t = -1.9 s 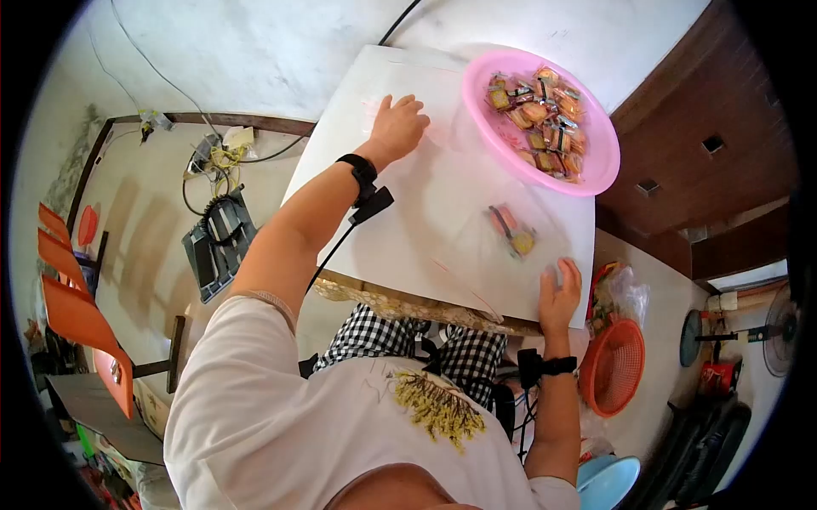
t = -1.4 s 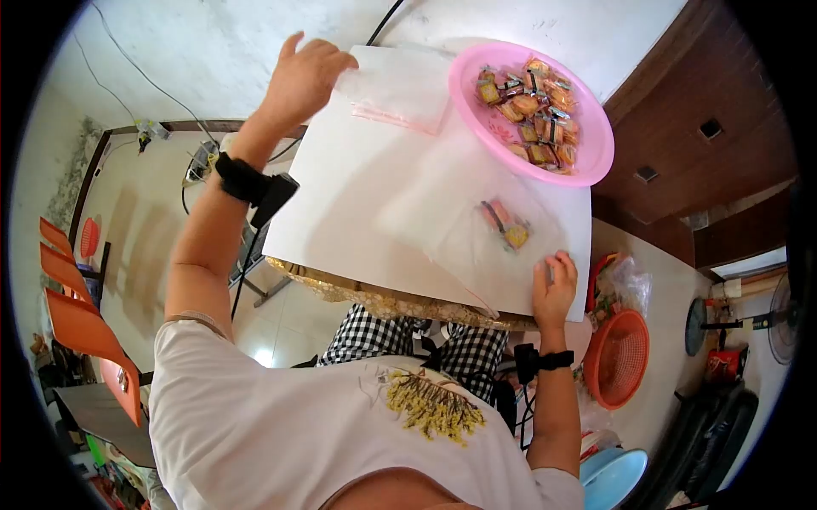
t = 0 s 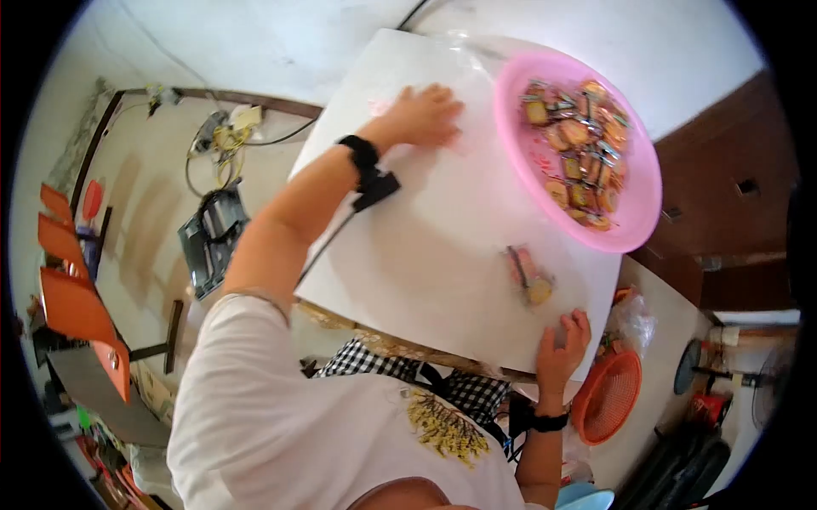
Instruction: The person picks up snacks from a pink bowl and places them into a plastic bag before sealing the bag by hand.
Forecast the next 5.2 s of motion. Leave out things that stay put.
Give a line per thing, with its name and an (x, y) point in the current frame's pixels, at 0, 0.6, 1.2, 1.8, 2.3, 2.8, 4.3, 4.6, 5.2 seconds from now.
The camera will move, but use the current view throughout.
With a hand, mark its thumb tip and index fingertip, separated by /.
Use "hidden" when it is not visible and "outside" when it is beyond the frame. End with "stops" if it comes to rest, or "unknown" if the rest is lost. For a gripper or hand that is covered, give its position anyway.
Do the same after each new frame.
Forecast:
clear zip bag: (511, 293) (511, 293) (511, 293) (511, 293) (511, 293) (515, 308) (523, 301) (531, 314) (532, 316)
stack of empty clear zip bags: (440, 87) (434, 107) (454, 115) stops
black headband: (222, 217) (222, 217) (218, 219) (410, 89) (433, 104) stops
wrapped green snack: hidden hidden hidden hidden hidden hidden (479, 374) (507, 324) (543, 322)
left hand: (448, 136)/(460, 109) (450, 174)/(453, 133) (231, 240)/(233, 234) (382, 114)/(387, 116) (432, 270)/(456, 256) (496, 366)/(498, 358) (472, 379)/(488, 364) (488, 358)/(500, 351) (519, 358)/(524, 341)
right hand: (552, 333)/(566, 322) (557, 325)/(567, 315) (557, 329)/(567, 318) (554, 329)/(567, 320) (562, 328)/(576, 319) (511, 370)/(513, 372) (526, 349)/(527, 353) (521, 368)/(528, 362) (518, 379)/(525, 372)

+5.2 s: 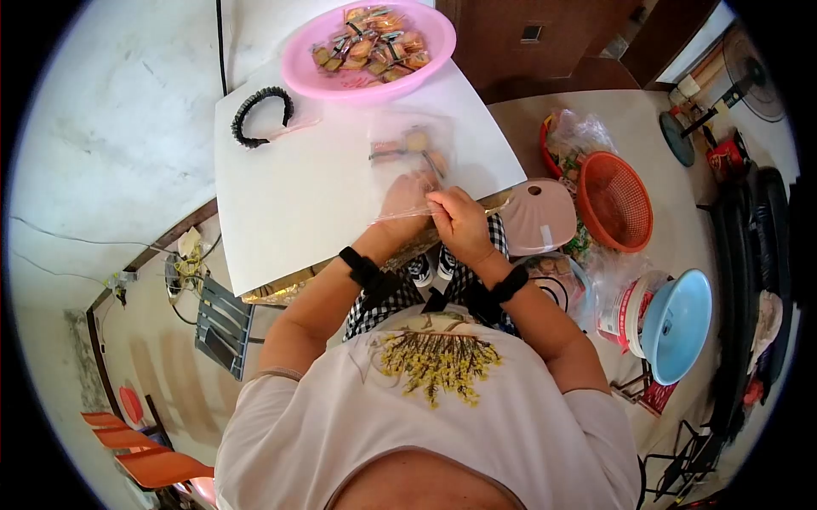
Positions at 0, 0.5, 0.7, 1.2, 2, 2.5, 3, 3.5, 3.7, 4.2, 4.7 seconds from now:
clear zip bag: (411, 163) (407, 158) (407, 161) (410, 163) (408, 165) (413, 160) (410, 161) (405, 201) (403, 205) hidden hidden
wrapped green snack: (431, 163) (424, 132) (428, 135) stops
left hand: (437, 200)/(434, 188) (433, 197)/(437, 165) (422, 179)/(421, 150) (386, 80)/(393, 73) (307, 108)/(321, 77) (406, 110)/(399, 83) (376, 107)/(379, 83) (409, 63)/(407, 51) (414, 60)/(413, 44) (379, 208)/(382, 211) (405, 170)/(416, 169)
right hand: (432, 206)/(431, 196) (423, 202)/(424, 194) (415, 204)/(416, 198) (425, 190)/(424, 186) (426, 191)/(426, 184) (424, 191)/(425, 185) (424, 190)/(425, 185) (425, 192)/(425, 187) (425, 191)/(426, 187) (422, 186)/(427, 185) (407, 190)/(410, 184)

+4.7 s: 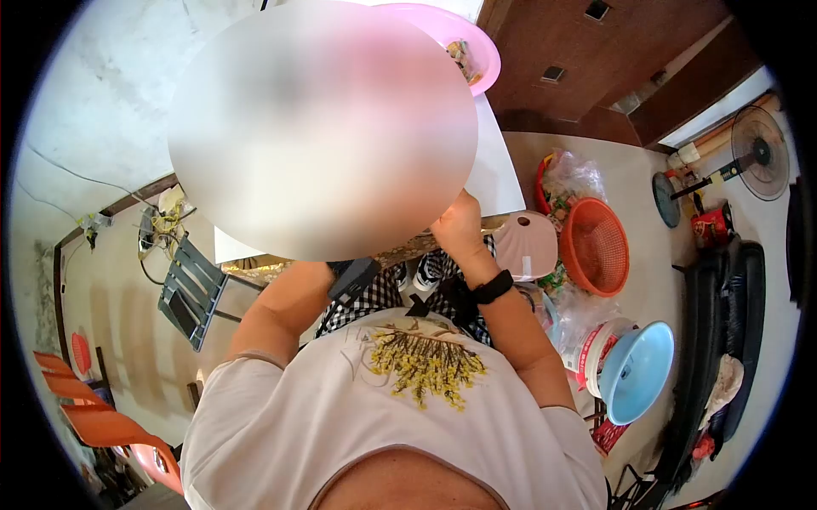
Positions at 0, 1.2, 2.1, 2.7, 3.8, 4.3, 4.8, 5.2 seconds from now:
wrapped orange biscuit: hidden (441, 79) (401, 203) (399, 160) (408, 149) stops
wrapped round biscuit: hidden hidden hidden hidden hidden hidden (426, 73) (404, 71)
left hand: (419, 175)/(429, 176) (444, 77)/(431, 65) (391, 209)/(394, 196) (406, 185)/(414, 157) (402, 128)/(407, 123) (422, 81)/(422, 78) (423, 85)/(424, 83) (389, 79)/(387, 71)
right hand: (422, 194)/(426, 188) (424, 195)/(428, 194) (427, 186)/(431, 186) (404, 198)/(406, 193) (419, 190)/(424, 189) stops

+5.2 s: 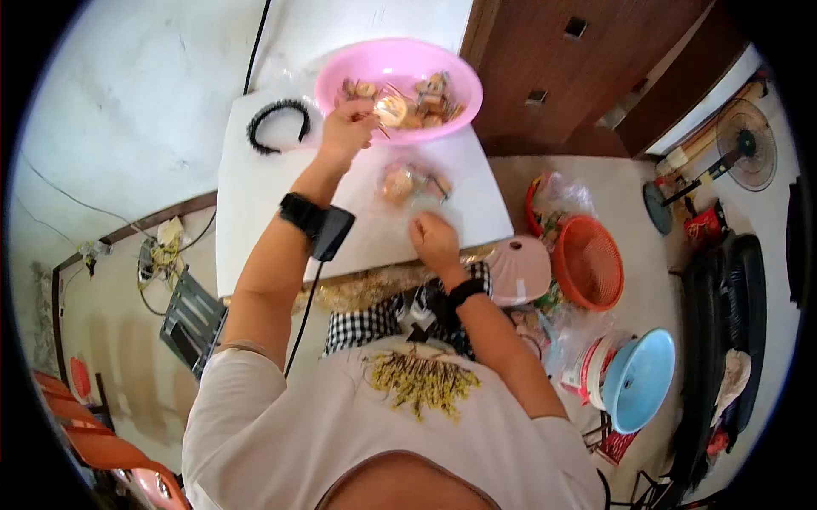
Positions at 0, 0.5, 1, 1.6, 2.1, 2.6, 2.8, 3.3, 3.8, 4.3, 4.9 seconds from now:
wrapped round biscuit: (391, 110) (381, 253) (395, 240) (428, 190) (423, 195) stops
wrapped round biscuit: hidden hidden hidden hidden (397, 116) (397, 116) (413, 113) (370, 137) (394, 238) hidden hidden
left hand: (377, 118)/(375, 110) (366, 252)/(375, 247) (382, 235)/(390, 234) (407, 198)/(416, 190) (381, 233)/(392, 226) (402, 118)/(400, 114) (397, 118)/(399, 116) (356, 140)/(360, 141) (386, 225)/(393, 227) (378, 197)/(385, 193) (403, 196)/(414, 189)
right hand: (412, 223)/(418, 226) (418, 230)/(419, 226) (427, 237)/(428, 226) (411, 243)/(412, 235) (416, 220)/(417, 217) (414, 224)/(417, 219) (414, 223)/(417, 220) (415, 221)/(418, 221) (413, 225)/(417, 220) (385, 236)/(389, 229) (396, 230)/(400, 228)

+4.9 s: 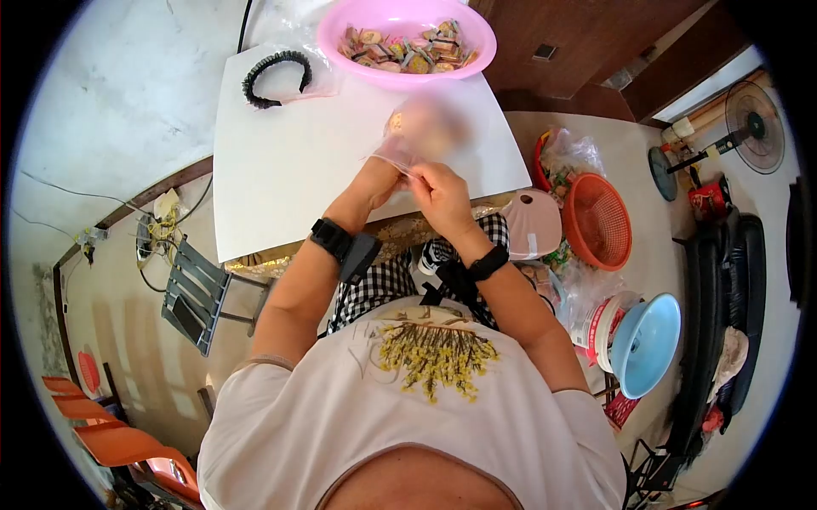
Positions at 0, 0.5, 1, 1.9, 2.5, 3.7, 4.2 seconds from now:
clear zip bag: (419, 138) (424, 139) (427, 141) (430, 139) (427, 159) (434, 144) (429, 161)
wrapped green snack: hidden hidden (425, 66) (417, 158) (445, 153) hidden hidden
left hand: (418, 141)/(429, 135) (387, 64)/(394, 65) (419, 69)/(419, 62) (413, 164)/(420, 169) (395, 220)/(405, 210) (371, 127)/(365, 120) (362, 118)/(351, 116)
right hand: (413, 177)/(417, 175) (429, 169)/(431, 170) (428, 175)/(432, 173) (423, 177)/(427, 175) (435, 212)/(444, 194) (512, 127)/(516, 123) (509, 129)/(521, 129)

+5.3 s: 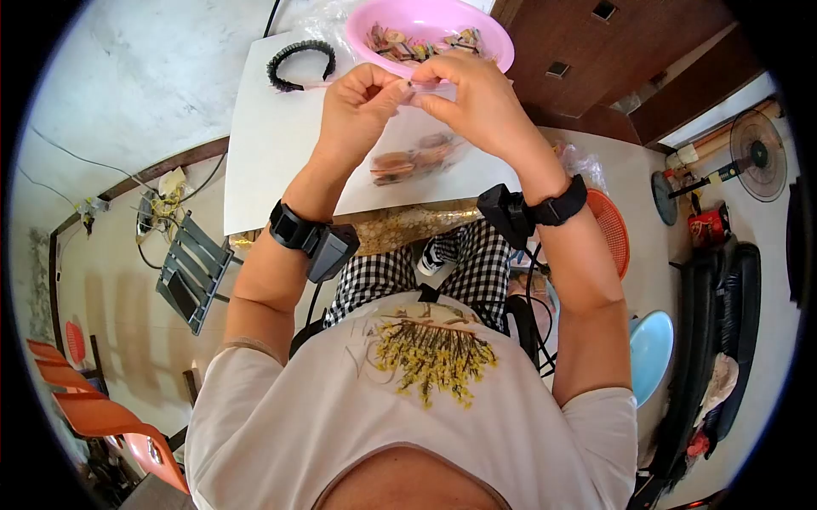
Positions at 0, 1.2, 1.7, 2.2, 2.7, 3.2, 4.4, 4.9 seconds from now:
clear zip bag: (421, 138) (449, 139) (610, 260) (601, 346) (536, 330) (526, 319) hidden hidden
left hand: (400, 84)/(401, 89) (374, 78)/(381, 77) (388, 182)/(392, 171) (395, 191)/(400, 178) (400, 191)/(404, 175) (402, 191)/(407, 176) (348, 107)/(346, 107) (335, 37)/(325, 22)
right hand: (417, 101)/(424, 79) (526, 122)/(532, 121) (640, 270)/(641, 273) (613, 352)/(612, 356) (538, 361)/(539, 359) (528, 353)/(527, 354) (452, 160)/(454, 158) (451, 160)/(455, 163)

